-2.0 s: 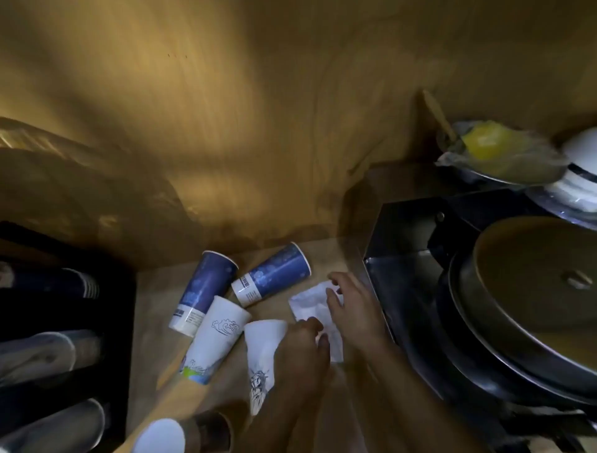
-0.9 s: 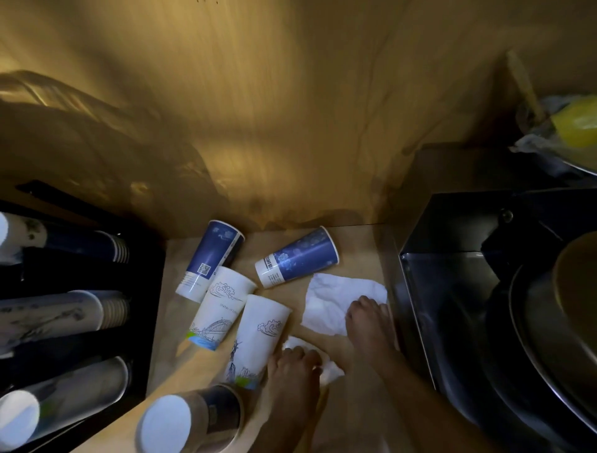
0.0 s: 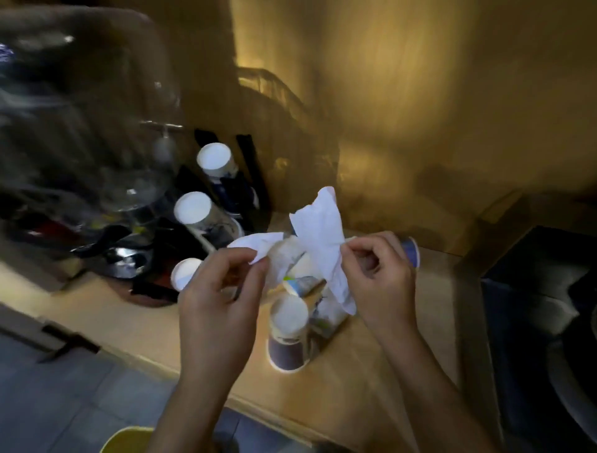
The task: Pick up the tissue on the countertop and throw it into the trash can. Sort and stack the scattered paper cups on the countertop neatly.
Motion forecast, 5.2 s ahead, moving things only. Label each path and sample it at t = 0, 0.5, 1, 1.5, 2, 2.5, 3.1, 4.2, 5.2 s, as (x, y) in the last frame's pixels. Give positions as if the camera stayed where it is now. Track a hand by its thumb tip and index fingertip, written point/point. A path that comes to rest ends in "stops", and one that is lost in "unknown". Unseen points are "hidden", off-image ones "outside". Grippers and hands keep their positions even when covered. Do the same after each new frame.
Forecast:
large white tissue: (324, 243) outside outside outside outside outside hidden hidden hidden
small white tissue: (257, 247) outside outside outside hidden hidden hidden hidden hidden
white printed paper cup: (300, 271) (300, 271) (300, 271) (300, 271) (300, 271) (300, 271) (300, 271) (300, 271) (316, 251)
white printed paper cup: (329, 312) (329, 312) (329, 312) (329, 312) (329, 312) (329, 312) (329, 312) (329, 312) (350, 308)
left hand: (266, 261)/(265, 263) outside outside outside outside outside (214, 180)/(216, 160) (309, 251)/(305, 244) (311, 254)/(298, 230)
right hand: (343, 247)/(346, 249) outside/(12, 366) outside outside (60, 447)/(71, 423) outside (238, 185)/(252, 150) (345, 266)/(342, 247) (344, 358)/(326, 316)

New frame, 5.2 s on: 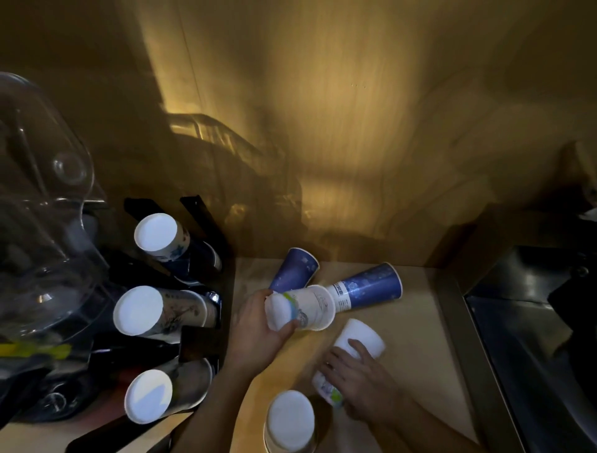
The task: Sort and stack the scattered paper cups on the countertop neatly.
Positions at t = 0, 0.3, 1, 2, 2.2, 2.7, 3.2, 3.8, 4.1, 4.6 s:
white printed paper cup: (300, 309) (298, 325) (299, 346) (306, 371) (307, 370) hidden hidden hidden hidden hidden
white printed paper cup: (348, 361) (368, 353) (360, 294) (309, 346) stops
blue paper cup: (294, 273) (294, 273) (294, 273) (294, 273) (294, 273) (304, 285) (303, 294) (284, 282) (294, 295) (304, 292)
blue paper cup: (366, 288) (366, 288) (366, 288) (366, 288) (366, 288) (366, 287) (370, 294) (380, 306) (388, 311) (358, 247)
left hand: (298, 319)/(276, 291) (313, 317)/(298, 284) (313, 352)/(298, 311) (315, 369)/(304, 332) (311, 371)/(303, 334) (289, 306)/(282, 288) (299, 321)/(277, 305) (288, 284)/(262, 262) (303, 290)/(285, 266) (314, 280)/(294, 258)
right hand: (355, 426)/(325, 378) (356, 405)/(344, 350) (354, 301)/(391, 259) (306, 361)/(309, 325) (305, 362)/(307, 325) (319, 311)/(313, 297) (345, 307)/(326, 278) (351, 317)/(332, 288) (354, 309)/(338, 280) (354, 227)/(364, 202)

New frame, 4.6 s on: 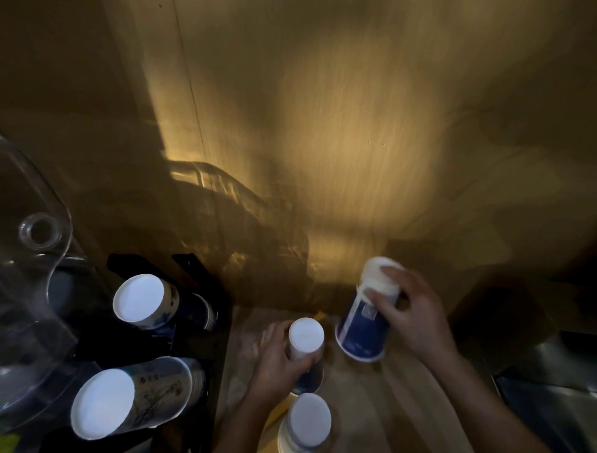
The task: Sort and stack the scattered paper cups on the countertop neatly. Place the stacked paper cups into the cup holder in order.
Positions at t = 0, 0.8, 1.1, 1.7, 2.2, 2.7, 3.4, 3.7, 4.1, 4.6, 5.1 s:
blue paper cup: (306, 354) (306, 377) hidden hidden hidden hidden hidden hidden hidden hidden hidden
blue paper cup: (369, 310) (313, 325) (314, 350) (324, 396) outside stops
white paper cup with Statue of Liberty print: hidden hidden hidden hidden hidden hidden outside outside outside outside (279, 429)
left hand: (319, 350)/(297, 319) (322, 367)/(297, 323) (324, 377)/(306, 340) (286, 390)/(282, 373) (261, 444)/(257, 432) outside outside/(208, 410) (302, 448)/(230, 355) outside/(274, 373) outside/(253, 389) outside/(251, 406)
right hand: (368, 294)/(379, 266) (311, 334)/(318, 294) (308, 364)/(313, 330) (327, 355)/(323, 322) (351, 430)/(352, 423) outside outside/(262, 439) (290, 406)/(275, 395) (321, 362)/(319, 398) (366, 296)/(359, 307) (319, 368)/(300, 316)

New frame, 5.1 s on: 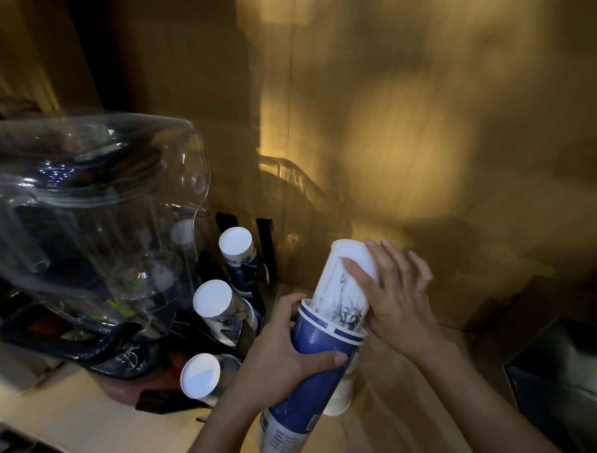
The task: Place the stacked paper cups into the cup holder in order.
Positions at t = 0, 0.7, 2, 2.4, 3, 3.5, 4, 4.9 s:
tall blue paper cup: (307, 381) (285, 411) (301, 402) (307, 413) (340, 371) (322, 271) (269, 200) (239, 243)
white paper cup with Statue of Liberty print: (343, 285) (347, 359) (338, 379) stops
blue paper cup with white seam: hidden (304, 348) (339, 330) (315, 337) hidden hidden hidden hidden
left hand: (348, 359)/(318, 295) (322, 389)/(281, 330) (342, 390)/(307, 332) (326, 378)/(303, 323) (319, 335)/(321, 304) (313, 320)/(296, 269) (239, 216)/(249, 211) (238, 243)/(232, 235)
right hand: (358, 300)/(351, 254) (327, 377)/(357, 330) (357, 308)/(354, 321) (332, 342)/(324, 349) (367, 318)/(355, 300) (331, 302)/(324, 274) (246, 251)/(268, 208) (242, 241)/(243, 220)

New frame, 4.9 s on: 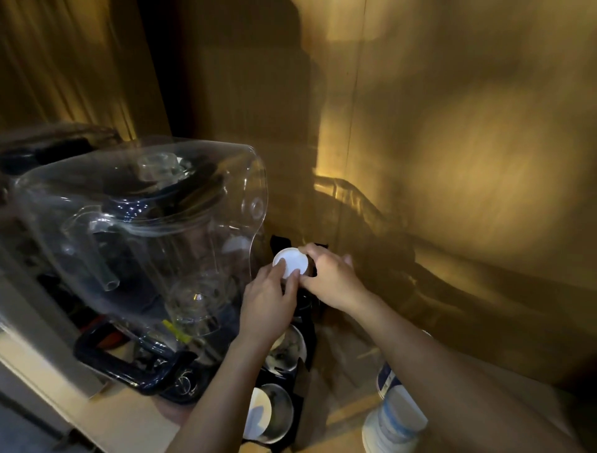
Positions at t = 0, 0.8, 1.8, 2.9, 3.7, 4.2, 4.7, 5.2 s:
blue paper cup: (395, 373) (395, 373) (395, 373) (395, 373) (395, 373) (395, 373) (418, 389) (412, 376)
tall blue paper cup: (292, 268) (290, 282) stops
white paper cup with Statue of Liberty print: (396, 421) (396, 421) (394, 406) (271, 331) (276, 342) stops
left hand: (294, 271)/(286, 261) (393, 368)/(404, 367) (352, 407)/(366, 418) (259, 323)/(256, 302) (330, 311)/(322, 287) (404, 335)/(398, 321) (390, 376)/(402, 387) (369, 386)/(380, 397)
right hand: (297, 269)/(298, 245) (402, 385)/(410, 348) (384, 401)/(396, 347) (277, 337)/(279, 310) (330, 312)/(331, 286) (416, 343)/(428, 314) (400, 391)/(420, 357) (391, 374)/(413, 329)

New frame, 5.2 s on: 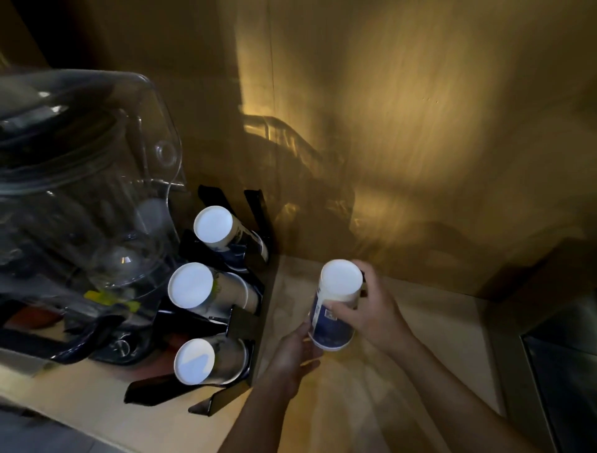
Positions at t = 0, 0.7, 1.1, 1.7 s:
blue paper cup: (335, 305) (228, 182) (203, 189) (210, 215)
left hand: (312, 320)/(324, 328) (200, 211)/(211, 205) (179, 196)/(204, 203) (217, 229)/(208, 204)
right hand: (325, 307)/(345, 263) (227, 179)/(262, 110) (200, 190)/(225, 130) (227, 220)/(230, 203)

